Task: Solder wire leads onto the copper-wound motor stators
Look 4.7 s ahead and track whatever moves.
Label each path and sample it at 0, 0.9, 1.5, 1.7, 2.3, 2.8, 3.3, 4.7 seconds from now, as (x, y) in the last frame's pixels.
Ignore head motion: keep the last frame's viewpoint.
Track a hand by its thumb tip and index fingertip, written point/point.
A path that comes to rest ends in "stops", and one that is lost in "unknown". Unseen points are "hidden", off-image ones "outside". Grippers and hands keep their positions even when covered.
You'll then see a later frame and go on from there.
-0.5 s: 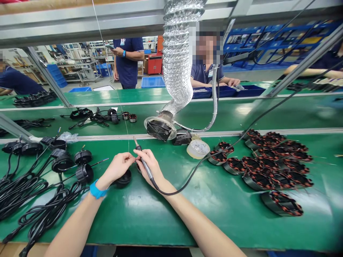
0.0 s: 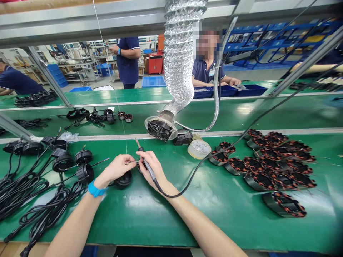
soldering iron: (147, 165) (149, 167) (152, 166) (151, 166) (166, 177) (164, 174) (167, 172) (153, 162)
right hand: (142, 162)/(136, 153) (143, 165)/(139, 156) (141, 168)/(143, 155) (140, 167)/(143, 154) (156, 167)/(148, 171) (154, 164)/(147, 168) (157, 161)/(150, 163) (144, 167)/(145, 151)

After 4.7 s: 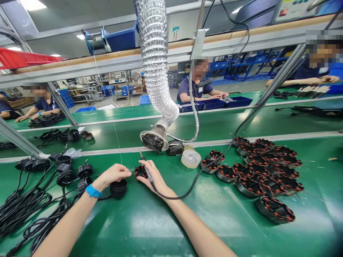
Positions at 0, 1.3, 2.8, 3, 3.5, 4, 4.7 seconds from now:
soldering iron: (147, 172) (146, 174) (254, 222) (207, 210) (144, 190) stops
copper-wound stator: (141, 172) (139, 172) (133, 156) stops
copper-wound stator: (275, 210) (275, 210) (237, 212) (196, 205) (137, 191) (141, 192) (139, 192)
black motor housing with cable: (118, 188) (121, 185) (119, 169) stops
left hand: (135, 173)/(129, 178) (138, 167)/(133, 170) (134, 195)/(136, 194) (139, 195)/(143, 197) (131, 186)/(130, 190) (137, 185)/(132, 193) (131, 177)/(131, 188)
right hand: (139, 178)/(139, 162) (138, 179)/(138, 164) (231, 208)/(238, 201) (194, 208)/(196, 196) (135, 205)/(134, 186) (138, 201)/(137, 186) (137, 199)/(137, 186)

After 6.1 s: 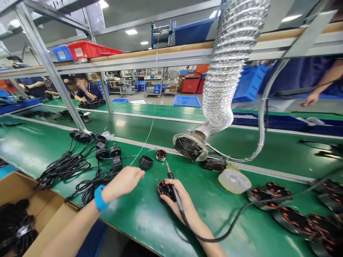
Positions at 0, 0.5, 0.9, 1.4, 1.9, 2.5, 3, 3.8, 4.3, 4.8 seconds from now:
soldering iron: (176, 193) (176, 192) (174, 190) (178, 197) (177, 194) (168, 188) (174, 188) (188, 189) (189, 189) (185, 189)
copper-wound stator: (166, 190) (167, 187) (166, 185) (165, 185) (166, 184) (159, 185) (161, 185) (164, 184) stops
black motor housing with cable: (117, 164) (116, 162) (109, 164) (138, 200) (139, 198) (140, 201) (140, 199) (141, 194) (138, 193) (138, 193)
left hand: (143, 169)/(142, 179) (123, 147)/(124, 150) (119, 144)/(122, 149) (159, 188)/(157, 190) (160, 186)/(158, 189) (164, 191)/(160, 194) (163, 185)/(156, 189) (162, 178)/(159, 180) (157, 176)/(154, 178) (156, 175)/(154, 177)
right hand: (163, 193)/(165, 184) (163, 191)/(167, 182) (162, 188)/(166, 180) (164, 190)/(166, 184) (163, 185)/(167, 181) (157, 183)/(160, 176) (162, 182)/(166, 175) (180, 177)/(178, 168) (177, 178)/(170, 177) (172, 179)/(166, 178)

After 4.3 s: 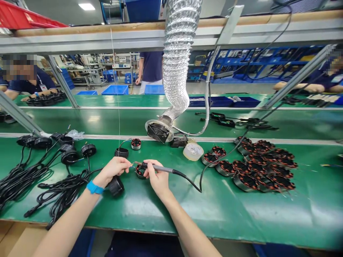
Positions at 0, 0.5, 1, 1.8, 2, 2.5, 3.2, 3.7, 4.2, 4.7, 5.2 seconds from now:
soldering iron: (160, 168) (157, 169) (160, 169) (144, 169) (141, 169) (143, 170) (144, 169) (162, 173) (160, 174) (163, 172) (148, 171)
right hand: (149, 162)/(144, 163) (145, 164)/(141, 164) (149, 162)/(144, 163) (138, 165)/(134, 155) (137, 166)/(132, 156) (138, 166)/(133, 156) (137, 166)/(135, 156) (151, 166)/(145, 169) (147, 167)/(142, 169) (152, 165)/(145, 166) (141, 165)/(138, 159)

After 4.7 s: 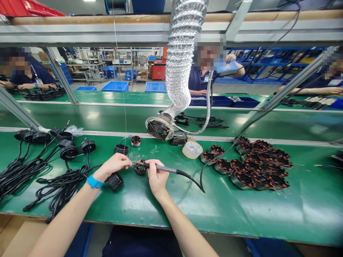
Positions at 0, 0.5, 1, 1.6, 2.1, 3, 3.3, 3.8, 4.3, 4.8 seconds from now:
soldering iron: (163, 168) (148, 167) (140, 169) (139, 172) (146, 172) (148, 171) (152, 171) (158, 178) (158, 177) (161, 177)
right hand: (152, 162)/(145, 163) (141, 162)/(138, 155) (136, 165)/(131, 157) (136, 170)/(129, 160) (140, 171)/(136, 159) (140, 170)/(141, 157) (142, 165)/(143, 157) (148, 169)/(142, 171) (149, 168)/(143, 171) (151, 167)/(145, 169)

